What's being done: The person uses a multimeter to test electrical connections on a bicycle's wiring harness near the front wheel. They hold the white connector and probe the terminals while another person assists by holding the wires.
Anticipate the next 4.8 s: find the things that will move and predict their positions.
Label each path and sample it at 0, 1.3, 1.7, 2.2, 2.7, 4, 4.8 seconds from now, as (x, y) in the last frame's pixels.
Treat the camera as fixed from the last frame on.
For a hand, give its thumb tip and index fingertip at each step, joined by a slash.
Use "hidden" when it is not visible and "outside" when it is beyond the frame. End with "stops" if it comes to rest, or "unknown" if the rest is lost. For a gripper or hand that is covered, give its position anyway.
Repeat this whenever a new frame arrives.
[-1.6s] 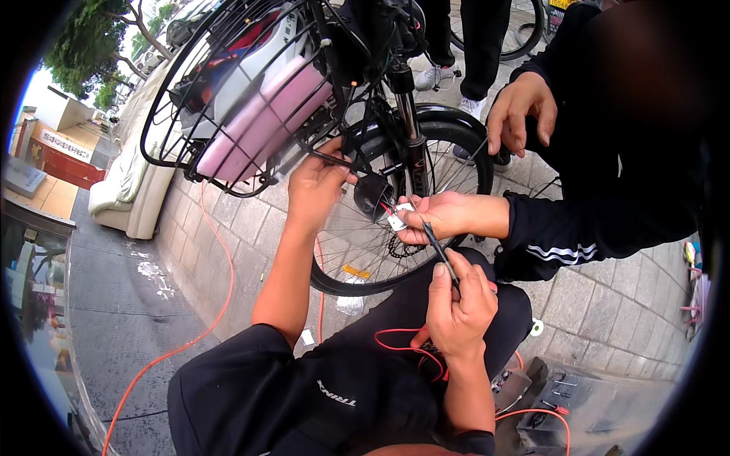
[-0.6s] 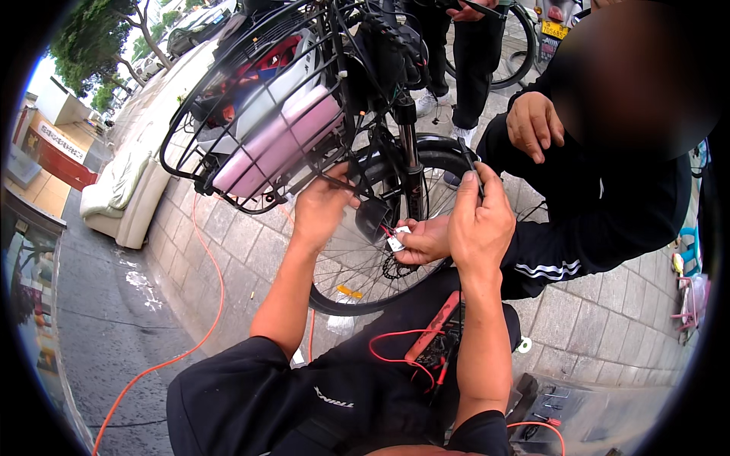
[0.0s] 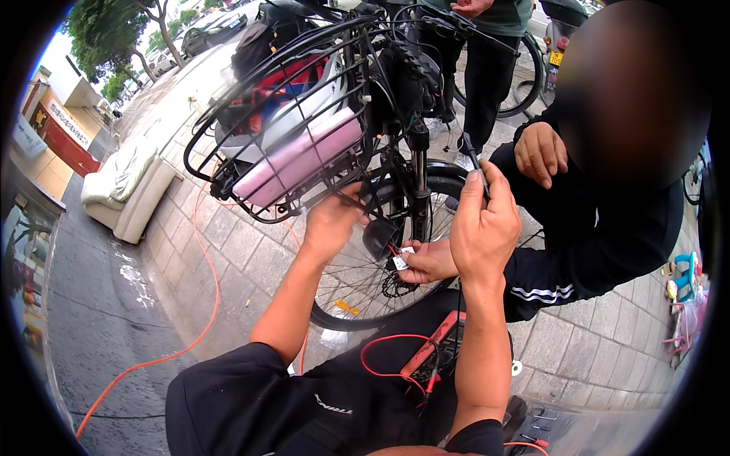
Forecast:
black multimeter probe: (476, 163) (479, 177) (444, 189) (412, 171) (412, 173) (423, 192) (430, 180)
right hand: (478, 177)/(485, 164) (485, 188)/(490, 177) (450, 198)/(454, 184) (421, 180)/(422, 174) (429, 187)/(424, 183) (441, 202)/(436, 196) (441, 193)/(435, 188)

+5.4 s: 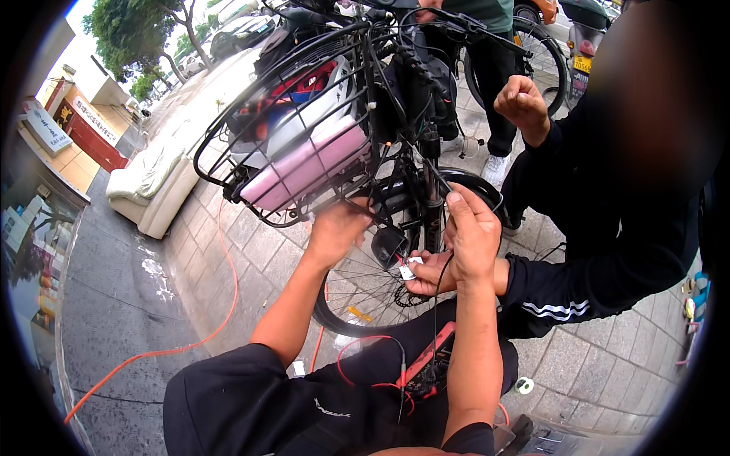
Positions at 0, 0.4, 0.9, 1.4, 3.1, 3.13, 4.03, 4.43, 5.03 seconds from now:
black multimeter probe: (443, 182) (442, 188) (439, 185) (446, 188) (419, 194) (419, 193) (422, 190) (431, 193) (436, 201)
right hand: (453, 194)/(446, 186) (453, 201)/(447, 192) (455, 199)/(448, 192) (462, 200)/(455, 193) (429, 205)/(422, 202) (430, 205)/(423, 201) (434, 204)/(427, 199) (443, 206)/(439, 200) (453, 210)/(448, 202)

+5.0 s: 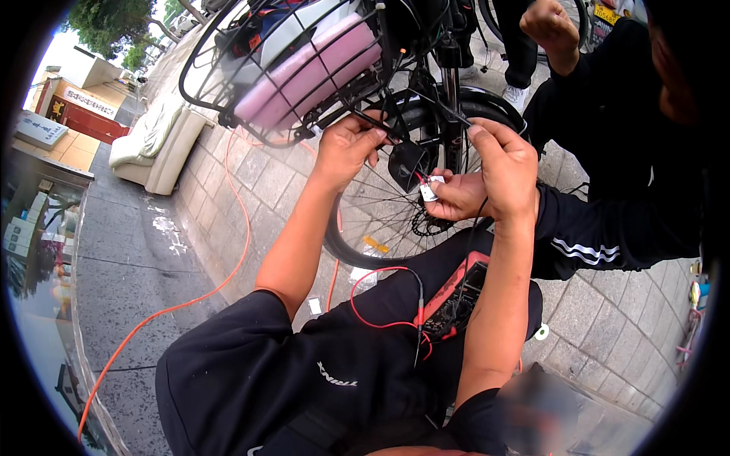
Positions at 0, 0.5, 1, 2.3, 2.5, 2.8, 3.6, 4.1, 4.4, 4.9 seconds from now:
black multimeter probe: (457, 116) (462, 116) (458, 121) (480, 118) (470, 125) (455, 155) (477, 178) (488, 175) (481, 174) (462, 177)
right hand: (477, 126)/(471, 118) (480, 128)/(474, 122) (479, 133)/(473, 126) (493, 132)/(484, 121) (491, 145)/(476, 132) (475, 166)/(458, 162) (501, 182)/(486, 180) (514, 187)/(498, 186) (506, 189)/(488, 187) (491, 185)/(470, 188)

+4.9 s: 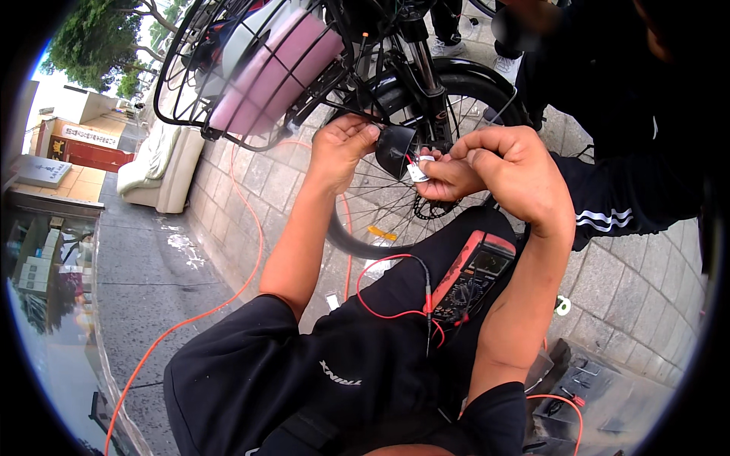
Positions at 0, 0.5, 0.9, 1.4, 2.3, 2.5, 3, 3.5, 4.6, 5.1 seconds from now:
black multimeter probe: (448, 152) (447, 151) (463, 147) (484, 113) (514, 77) (513, 77) (509, 75) (508, 77) (515, 71) (520, 73)
left hand: (374, 128)/(375, 118) (375, 125)/(376, 116) (379, 122)/(379, 113) (378, 125)/(378, 116) (376, 129)/(377, 119) (377, 130)/(378, 119) (376, 129)/(378, 119) (375, 129)/(376, 118) (358, 134)/(359, 124) (361, 136)/(362, 127)
right hand: (480, 156)/(458, 163) (478, 159)/(453, 164) (492, 158)/(475, 160) (512, 133)/(495, 107) (530, 96)/(526, 80) (526, 95)/(523, 79) (523, 92)/(519, 77) (517, 91)/(512, 76) (526, 86)/(520, 73) (534, 87)/(527, 75)

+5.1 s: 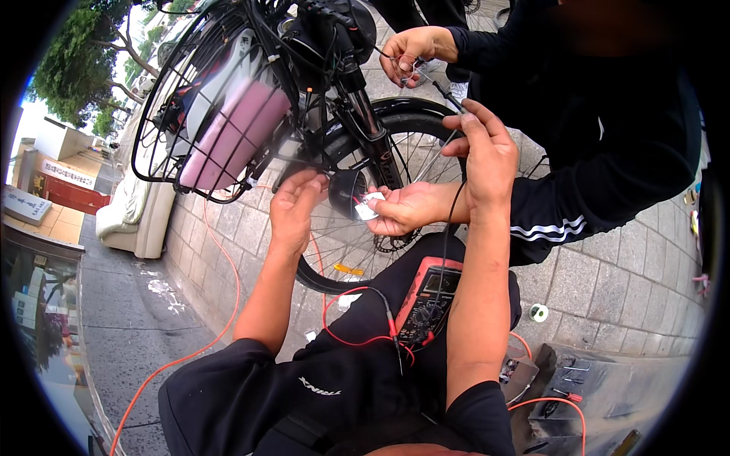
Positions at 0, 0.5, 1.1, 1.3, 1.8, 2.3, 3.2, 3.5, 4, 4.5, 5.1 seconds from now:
black multimeter probe: (455, 104) (460, 104) (478, 113) (472, 110) (452, 106) (448, 107) (477, 114) (479, 113) (465, 104) (462, 163) (424, 191)
right hand: (469, 116)/(463, 104) (479, 121)/(472, 107) (500, 128)/(490, 114) (496, 127)/(484, 111) (471, 122)/(464, 109) (471, 121)/(461, 108) (495, 126)/(486, 112) (494, 126)/(486, 113) (480, 122)/(477, 108) (492, 163)/(479, 148) (451, 191)/(439, 183)

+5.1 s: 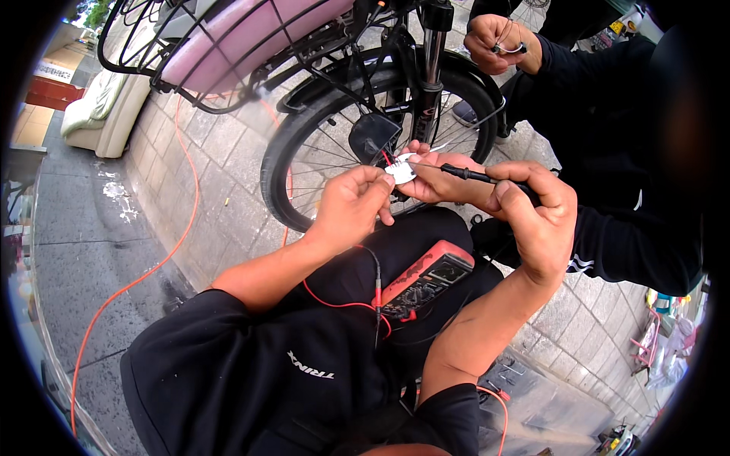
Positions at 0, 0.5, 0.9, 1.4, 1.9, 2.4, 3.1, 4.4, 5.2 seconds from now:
black multimeter probe: (476, 176) (477, 177) (476, 175) (558, 118) (553, 116) (542, 117) (510, 131) (528, 110) (562, 157)
left hand: (390, 179)/(392, 187) (390, 178)/(392, 187) (386, 179)/(389, 183) (387, 179)/(390, 185) (390, 178)/(391, 186) (386, 176)/(390, 181) (379, 179)/(381, 180) (382, 177)/(384, 179) (398, 181)/(405, 173)
right hand: (504, 190)/(494, 175) (503, 189)/(493, 176) (502, 185)/(492, 174) (568, 143)/(571, 125) (566, 143)/(565, 125) (564, 151)/(563, 128) (536, 159)/(528, 137) (546, 222)/(544, 134) (568, 169)/(574, 152)

